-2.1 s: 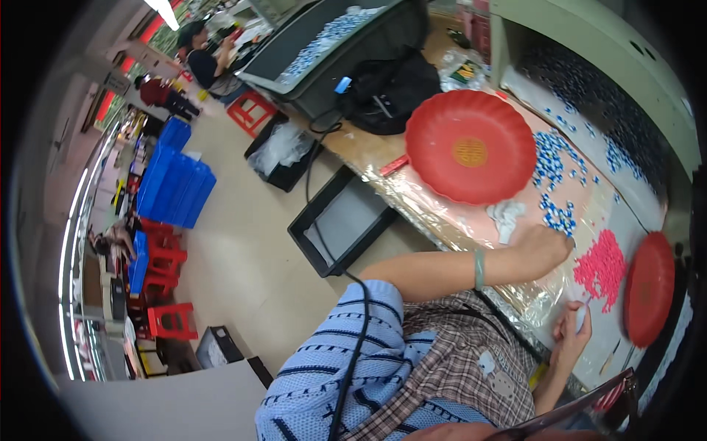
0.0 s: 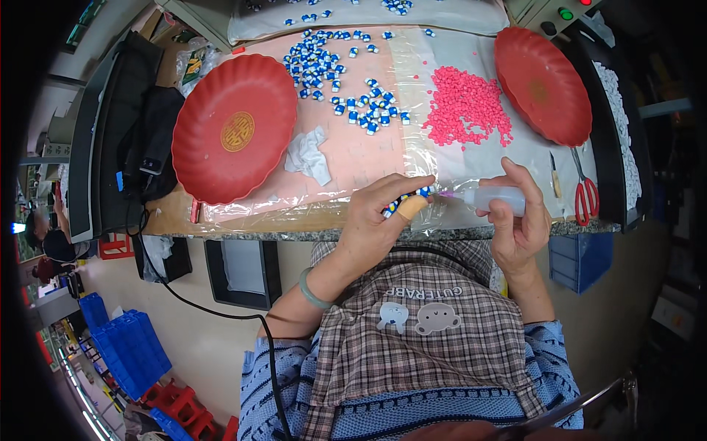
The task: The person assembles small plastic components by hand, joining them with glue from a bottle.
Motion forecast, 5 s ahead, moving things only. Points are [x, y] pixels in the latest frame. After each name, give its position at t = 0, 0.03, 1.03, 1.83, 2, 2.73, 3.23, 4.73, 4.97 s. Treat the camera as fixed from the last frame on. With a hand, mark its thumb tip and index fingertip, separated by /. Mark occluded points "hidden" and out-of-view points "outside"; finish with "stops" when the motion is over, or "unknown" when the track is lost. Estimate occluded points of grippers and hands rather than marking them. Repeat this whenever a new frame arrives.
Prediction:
small glue bottle with purple nozzle: [494, 198] [494, 199] [496, 192] [477, 155] [476, 155] [488, 154] [482, 158] [467, 189] [464, 191]
handful of blue and white plastic pieces: [405, 200] [406, 200] [402, 197] [399, 193] [401, 194] [400, 195] [401, 195] [414, 213] [414, 213]
left hand: [420, 201]/[431, 180] [420, 201]/[431, 180] [416, 198]/[427, 179] [412, 195]/[422, 180] [414, 195]/[423, 180] [413, 196]/[422, 182] [413, 196]/[424, 182] [425, 211]/[435, 196] [423, 209]/[434, 195]
right hand: [498, 201]/[507, 158] [495, 201]/[506, 160] [485, 193]/[499, 161] [474, 157]/[468, 143] [474, 159]/[467, 144] [479, 156]/[480, 142] [475, 160]/[478, 147] [435, 207]/[447, 186] [433, 206]/[445, 185]

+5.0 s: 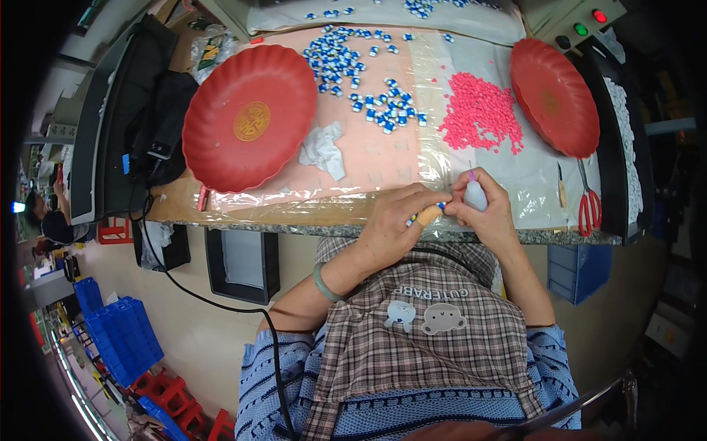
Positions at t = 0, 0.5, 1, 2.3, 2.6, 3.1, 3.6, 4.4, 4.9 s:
small glue bottle with purple nozzle: [475, 194] [482, 190] [491, 184] [485, 177] [488, 180] [502, 187] [509, 193] [502, 204] [497, 205]
handful of blue and white plastic pieces: [425, 213] [383, 172] hidden [407, 176] [404, 185] [428, 186] [416, 195] stops
left hand: [435, 210]/[446, 196] [383, 151]/[397, 151] [405, 126]/[395, 122] [402, 155]/[423, 147] [403, 162]/[428, 158] [423, 187]/[438, 174] [429, 194]/[440, 180] [433, 198]/[441, 183] [433, 199]/[439, 184]
right hand: [444, 207]/[456, 188] [455, 195]/[457, 187] [468, 183]/[470, 182] [471, 178]/[473, 164] [487, 178]/[478, 164] [484, 188]/[496, 169] [500, 193]/[516, 155] [492, 204]/[512, 165] [481, 204]/[503, 167]

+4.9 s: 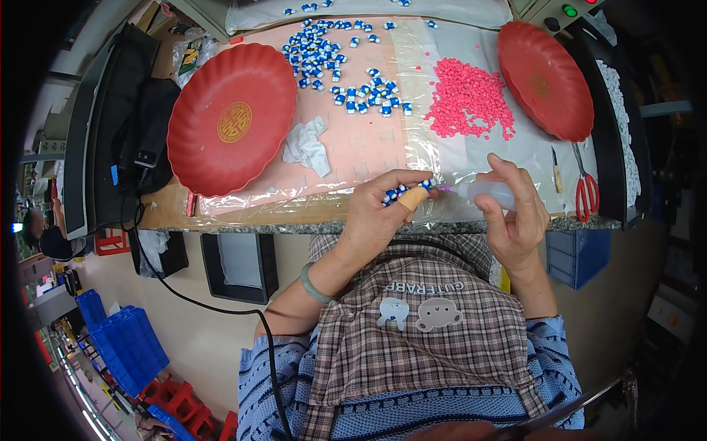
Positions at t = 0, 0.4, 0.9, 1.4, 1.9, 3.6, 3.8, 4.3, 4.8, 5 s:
small glue bottle with purple nozzle: [489, 194] [510, 177] [511, 149] [499, 143] [498, 158] [472, 180] [467, 182] [468, 185] [463, 181] [470, 184]
handful of blue and white plastic pieces: [404, 191] [402, 188] [400, 187] [401, 187] [402, 190] [417, 192] [402, 193] [373, 124] [391, 120] [398, 118]
left hand: [422, 191]/[429, 174] [416, 187]/[424, 172] [412, 187]/[421, 173] [414, 189]/[423, 173] [417, 190]/[427, 174] [411, 182]/[425, 180] [400, 174]/[420, 176] [398, 115]/[398, 104] [405, 116]/[395, 107] [414, 126]/[403, 121]
right hand: [472, 194]/[494, 154] [502, 176]/[513, 146] [496, 145]/[502, 136] [492, 140]/[495, 131] [474, 162]/[476, 161] [447, 183]/[448, 177] [443, 187]/[444, 182] [444, 190]/[445, 188] [441, 187]/[442, 184] [448, 191]/[449, 183]

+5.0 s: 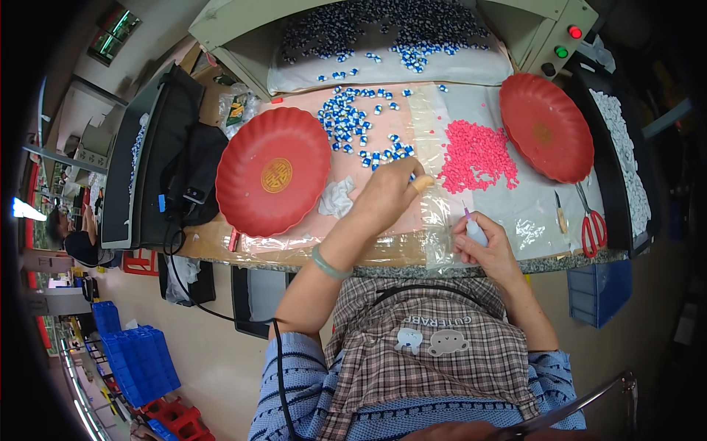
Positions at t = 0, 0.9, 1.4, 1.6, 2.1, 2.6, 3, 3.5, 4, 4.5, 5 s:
small glue bottle with purple nozzle: [475, 230] [479, 219] [504, 266] [514, 277] [516, 277] [519, 269] [509, 270] [486, 293] [474, 289] [469, 291] [455, 287]
handful of blue and white plastic pieces: [412, 176] [388, 294] hidden hidden hidden hidden hidden hidden [440, 285] [420, 272] [424, 261]
left hand: [426, 183]/[416, 179] [411, 298]/[418, 296] [421, 289]/[421, 283] [428, 268]/[426, 263] [428, 228]/[430, 212] [448, 207]/[448, 194] [453, 219]/[455, 208] [458, 298]/[459, 297] [427, 287]/[445, 280] [437, 271]/[446, 257] [435, 262]/[445, 247]
right hand: [455, 238]/[456, 231] [461, 224]/[460, 214] [487, 267]/[485, 259] [496, 277]/[496, 270] [500, 277]/[502, 267] [504, 269]/[506, 262] [494, 270]/[495, 264] [464, 297]/[470, 287] [446, 290]/[450, 280] [445, 280]/[449, 273] [448, 269]/[448, 262]

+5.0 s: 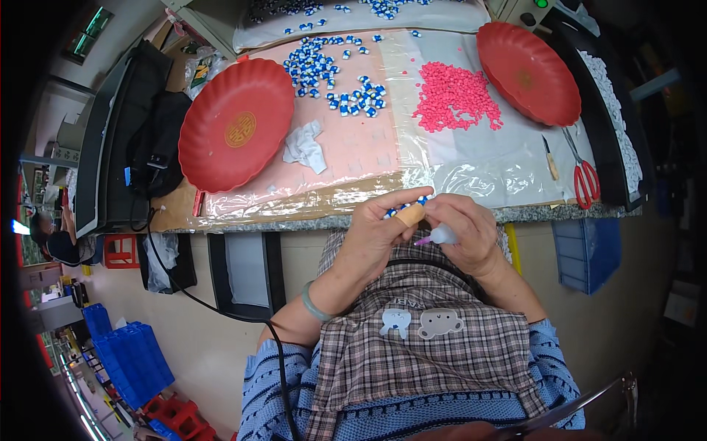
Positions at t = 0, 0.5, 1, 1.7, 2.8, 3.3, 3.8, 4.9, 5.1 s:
small glue bottle with purple nozzle: [443, 234] [471, 203] [486, 188] [477, 189] [501, 153] [481, 136] [489, 141] [483, 153] [489, 154]
handful of blue and white plastic pieces: [405, 206] [393, 193] [396, 196] [397, 198] [391, 188] stops
left hand: [418, 207]/[429, 190] [408, 194]/[414, 177] [414, 196]/[417, 181] [417, 200]/[418, 183] [409, 189]/[414, 171] stops
right hand: [433, 215]/[433, 203] [457, 209]/[464, 183] [488, 190]/[497, 153] [475, 194]/[489, 154] [487, 155]/[497, 142] [475, 135]/[478, 125] [482, 142]/[481, 132] [480, 163]/[479, 148] [475, 166]/[478, 156]

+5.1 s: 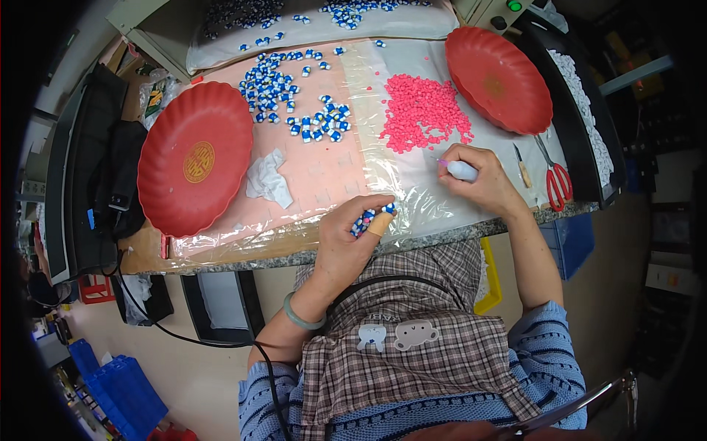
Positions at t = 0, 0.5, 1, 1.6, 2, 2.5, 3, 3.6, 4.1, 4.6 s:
small glue bottle with purple nozzle: [461, 170] [431, 201] [426, 204] [432, 201] [430, 195] [450, 181] [480, 152] [488, 158] hidden hidden
handful of blue and white plastic pieces: [368, 218] [373, 218] [386, 225] [378, 230] [372, 216] [314, 192] [268, 174] [223, 156] stops
left hand: [382, 216]/[388, 199] [389, 217]/[393, 200] [395, 223]/[400, 207] [393, 229]/[397, 213] [387, 215]/[393, 202] [331, 183]/[336, 174] [234, 150]/[224, 140] [297, 86]/[288, 65] [264, 14]/[252, 8] [246, 9]/[229, 0]
right hand: [447, 183]/[449, 173] [405, 214]/[413, 200] [405, 217]/[409, 200] [404, 221]/[413, 196] [401, 216]/[409, 191] [426, 189]/[429, 180] [466, 158]/[464, 140] [482, 163]/[486, 140] [375, 38]/[388, 13] outside

